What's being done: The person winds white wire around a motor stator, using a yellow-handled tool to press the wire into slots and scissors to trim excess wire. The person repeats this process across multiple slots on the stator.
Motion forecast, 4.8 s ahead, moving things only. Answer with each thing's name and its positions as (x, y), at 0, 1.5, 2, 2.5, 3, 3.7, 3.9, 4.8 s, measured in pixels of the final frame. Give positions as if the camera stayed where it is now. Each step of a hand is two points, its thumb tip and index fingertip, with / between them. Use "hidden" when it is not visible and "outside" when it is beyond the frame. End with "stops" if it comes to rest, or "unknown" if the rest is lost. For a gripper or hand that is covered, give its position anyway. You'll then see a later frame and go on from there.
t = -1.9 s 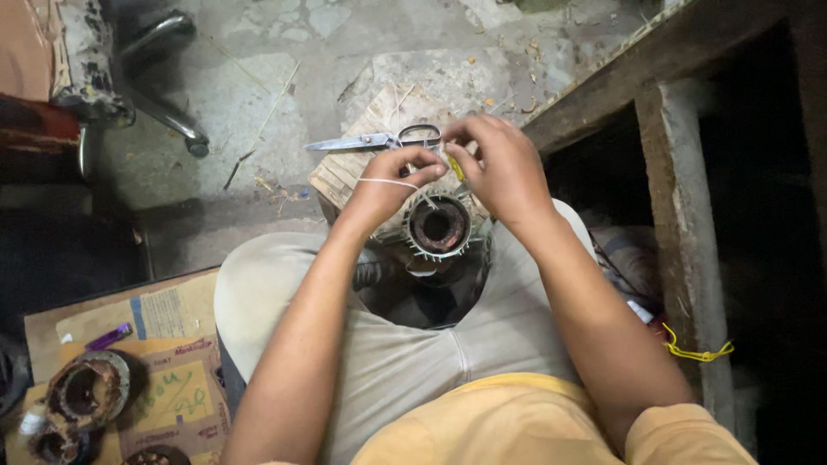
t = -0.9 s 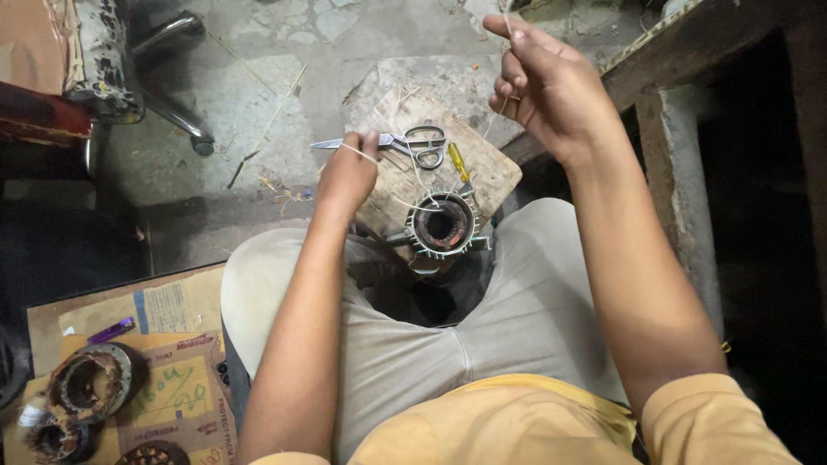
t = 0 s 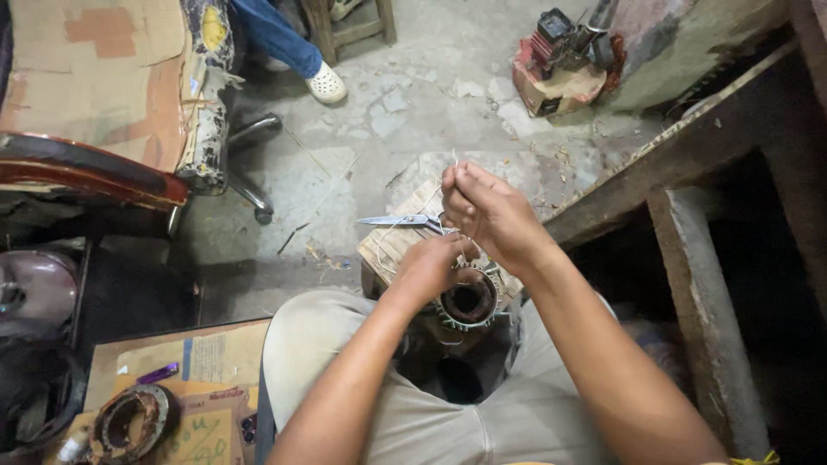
white string: (463, 240) (443, 264) (458, 238) (448, 225) (448, 260) (415, 228) (411, 239) (449, 219)
left hand: (478, 274)/(471, 257) (458, 253)/(454, 248) (458, 269)/(465, 255) (453, 271)/(468, 232) (451, 251)/(468, 235) (357, 167)/(387, 170) (321, 196)/(357, 217) (334, 101)/(322, 80)
right hand: (461, 171)/(450, 185) (464, 298)/(470, 293) (466, 297)/(471, 290) (465, 295)/(473, 295) (464, 293)/(469, 290) (464, 305)/(461, 296) (453, 284)/(454, 267) (479, 249)/(475, 250)

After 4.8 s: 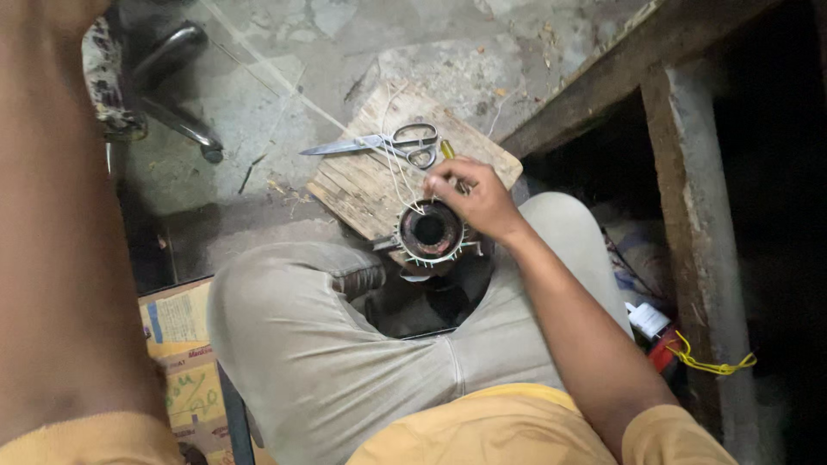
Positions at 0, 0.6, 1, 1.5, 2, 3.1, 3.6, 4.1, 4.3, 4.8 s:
white string: (388, 152) (400, 183) (406, 181) (403, 171) (386, 177) (390, 179) (386, 178) (388, 182) (390, 180) (388, 174)
left hand: (193, 3)/outside (401, 219)/(393, 206) (404, 212)/(401, 205) (428, 231)/(421, 232) (407, 251)/(414, 236) (414, 249)/(422, 228) stops
right hand: (430, 184)/(427, 186) (430, 171)/(427, 171) (423, 171)/(423, 173) (423, 166)/(426, 168) (423, 164)/(427, 166) (430, 152)/(431, 157) (419, 156)/(422, 161) (426, 155)/(429, 158) (434, 149)/(435, 153) (403, 175)/(399, 174)

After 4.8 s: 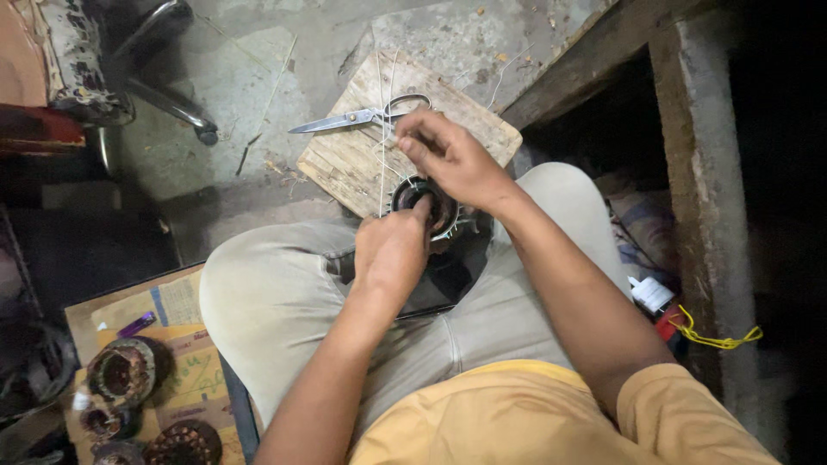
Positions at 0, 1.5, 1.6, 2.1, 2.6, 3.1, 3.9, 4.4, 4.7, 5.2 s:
white string: (385, 145) (371, 152) (371, 154) (362, 141) (437, 151) (426, 157) stops
yellow-handled screwdriver: hidden (438, 140) (438, 140) (482, 156) (480, 173) (448, 183) stops
left hand: (420, 222)/(423, 206) (420, 231)/(424, 203) (427, 231)/(425, 206) (399, 222)/(384, 218) (440, 170)/(434, 171) (431, 142)/(440, 142) (425, 136)/(437, 136) stops
right hand: (400, 145)/(396, 144) (468, 128)/(473, 123) (466, 133)/(474, 125) (496, 175)/(504, 154) (462, 187)/(477, 170) (444, 193)/(450, 178) (443, 181)/(449, 172) stops

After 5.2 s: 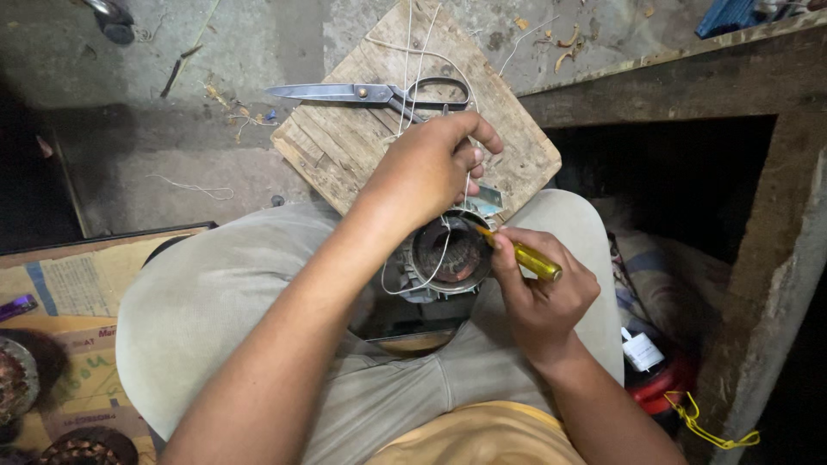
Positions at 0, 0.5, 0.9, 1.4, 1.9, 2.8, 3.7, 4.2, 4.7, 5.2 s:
left hand: (478, 156)/(494, 153) (475, 153)/(495, 151) (474, 154)/(494, 150) (472, 153)/(496, 148) (473, 152)/(497, 146) (475, 152)/(496, 145) (474, 150)/(492, 139) stops

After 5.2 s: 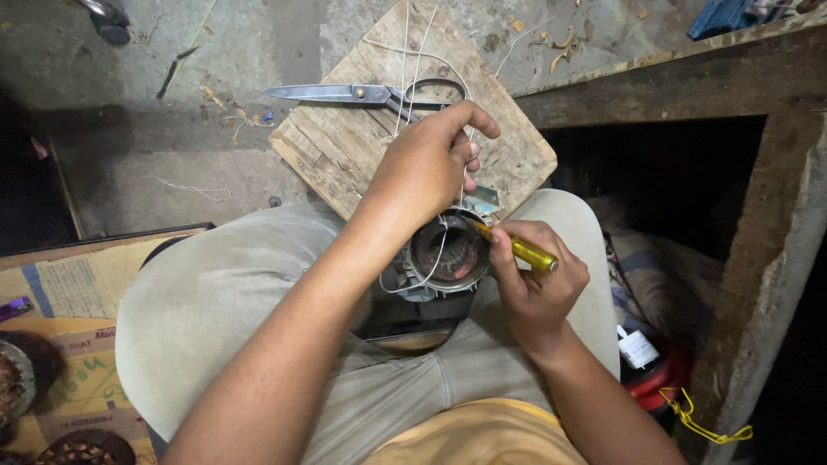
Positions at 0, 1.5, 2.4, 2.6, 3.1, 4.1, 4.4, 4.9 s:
white string: (463, 178) (463, 177) (463, 186) (454, 167) (463, 195) (470, 179) stops
yellow-handled screwdriver: (518, 247) (524, 243) (532, 249) (547, 262) (599, 253) (525, 250) (517, 251) (517, 251)
left hand: (471, 146)/(493, 133) (472, 142)/(494, 130) (481, 151)/(496, 144) (474, 183)/(483, 139) (464, 215)/(459, 191) (461, 191)/(458, 174) stops
right hand: (497, 230)/(503, 227) (502, 226)/(507, 224) (512, 252)/(515, 231) (520, 257)/(534, 240) (572, 236)/(558, 226) (501, 236)/(500, 229) (494, 234)/(495, 231) (493, 234)/(497, 230)

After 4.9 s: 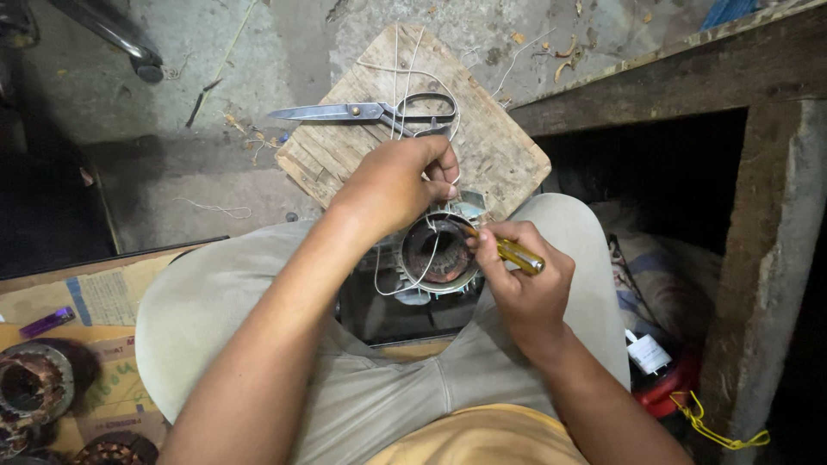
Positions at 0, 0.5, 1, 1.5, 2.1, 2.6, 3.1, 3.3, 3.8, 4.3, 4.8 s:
yellow-handled screwdriver: (507, 249) (508, 245) (509, 245) (505, 243) (502, 239) (520, 241) (511, 233) (499, 233) (508, 247) (513, 243) (503, 253)
left hand: (449, 191)/(445, 177) (451, 191)/(445, 175) (451, 191)/(447, 177) (451, 194)/(446, 178) (449, 190)/(444, 175) (448, 184)/(443, 168) (449, 184)/(444, 167) (444, 180)/(441, 167) stops

